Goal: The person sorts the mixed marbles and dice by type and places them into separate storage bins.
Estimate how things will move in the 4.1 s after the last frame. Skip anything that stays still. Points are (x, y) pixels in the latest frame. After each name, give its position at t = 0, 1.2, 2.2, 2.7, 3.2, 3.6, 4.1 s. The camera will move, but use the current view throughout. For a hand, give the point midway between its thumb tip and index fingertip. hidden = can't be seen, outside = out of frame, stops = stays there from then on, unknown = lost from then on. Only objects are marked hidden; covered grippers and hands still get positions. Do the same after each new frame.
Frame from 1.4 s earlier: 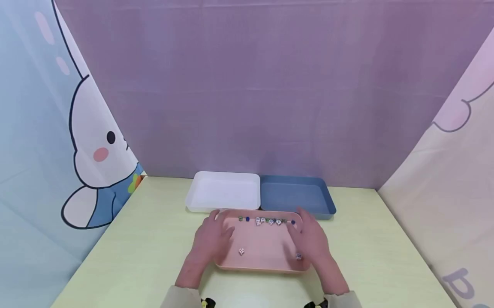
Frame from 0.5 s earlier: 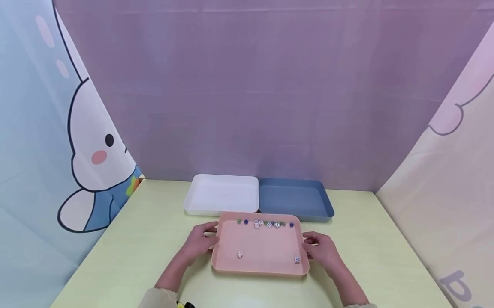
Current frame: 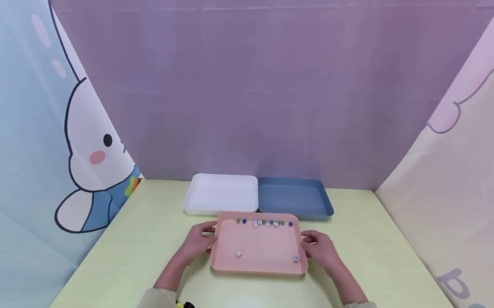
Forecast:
small white die: (255, 225) (255, 225) (255, 225) (255, 225) (259, 205) (268, 185) (268, 181)
right hand: (301, 239) (268, 216) (255, 228) (255, 227) (258, 207) (268, 188) (269, 183)

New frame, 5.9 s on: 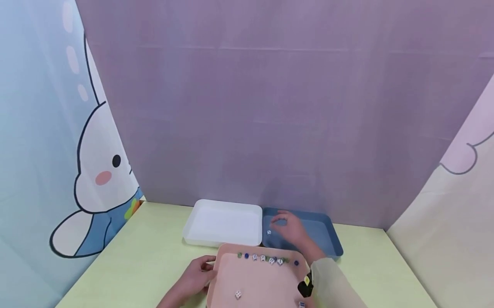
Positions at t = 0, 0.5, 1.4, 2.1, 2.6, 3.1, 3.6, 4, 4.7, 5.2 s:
small white die: (255, 257) (255, 257) (255, 257) (256, 256) (257, 253) (258, 253) (260, 249) (261, 242) (274, 229) (281, 220)
right hand: (269, 226) (256, 248) (254, 259) (255, 257) (256, 254) (257, 254) (260, 250) (261, 245) (272, 232) (281, 223)

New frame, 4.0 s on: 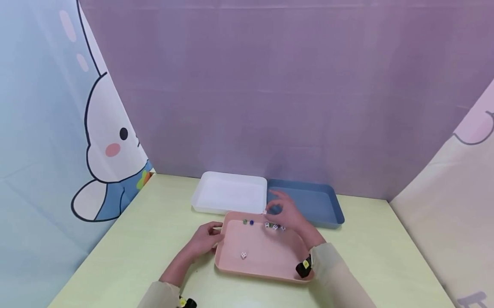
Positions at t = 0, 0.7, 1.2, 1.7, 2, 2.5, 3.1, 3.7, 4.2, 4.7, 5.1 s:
small white die: (265, 212) (277, 200) (285, 193) (286, 188) (284, 189) (278, 196) stops
right hand: (264, 215) (276, 204) (284, 196) (286, 191) (284, 191) (285, 192) (281, 196) (271, 206) (262, 220) stops

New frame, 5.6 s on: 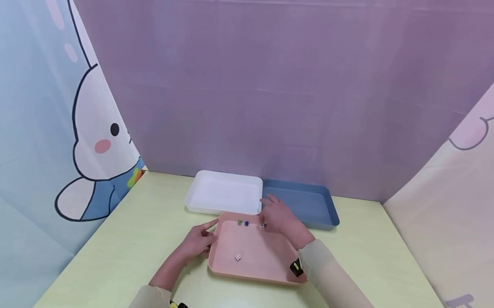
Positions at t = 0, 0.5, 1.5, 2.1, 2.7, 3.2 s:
small white die: (262, 226) (261, 226) (259, 224) (264, 210) (272, 204) (277, 198)
right hand: (262, 227) (262, 228) (257, 225) (263, 213) (272, 206) (277, 200)

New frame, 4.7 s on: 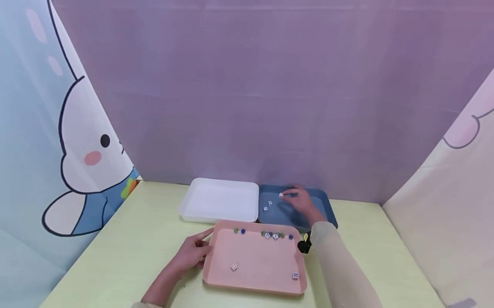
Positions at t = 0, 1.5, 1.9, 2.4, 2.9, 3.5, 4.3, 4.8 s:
small white die: (281, 195) hidden hidden (272, 203) stops
small white die: (267, 235) (267, 235) (267, 235) (267, 235) (265, 236) (262, 229) (258, 220) (261, 211)
right hand: (280, 198) (267, 218) (264, 228) (266, 235) (269, 236) (267, 231) (256, 224) (260, 214)

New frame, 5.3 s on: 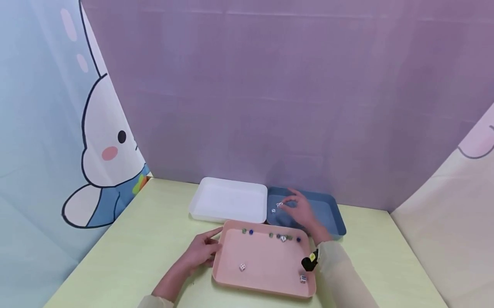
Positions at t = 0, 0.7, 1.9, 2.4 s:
right hand: (280, 206) (287, 200) (282, 201) (251, 224)

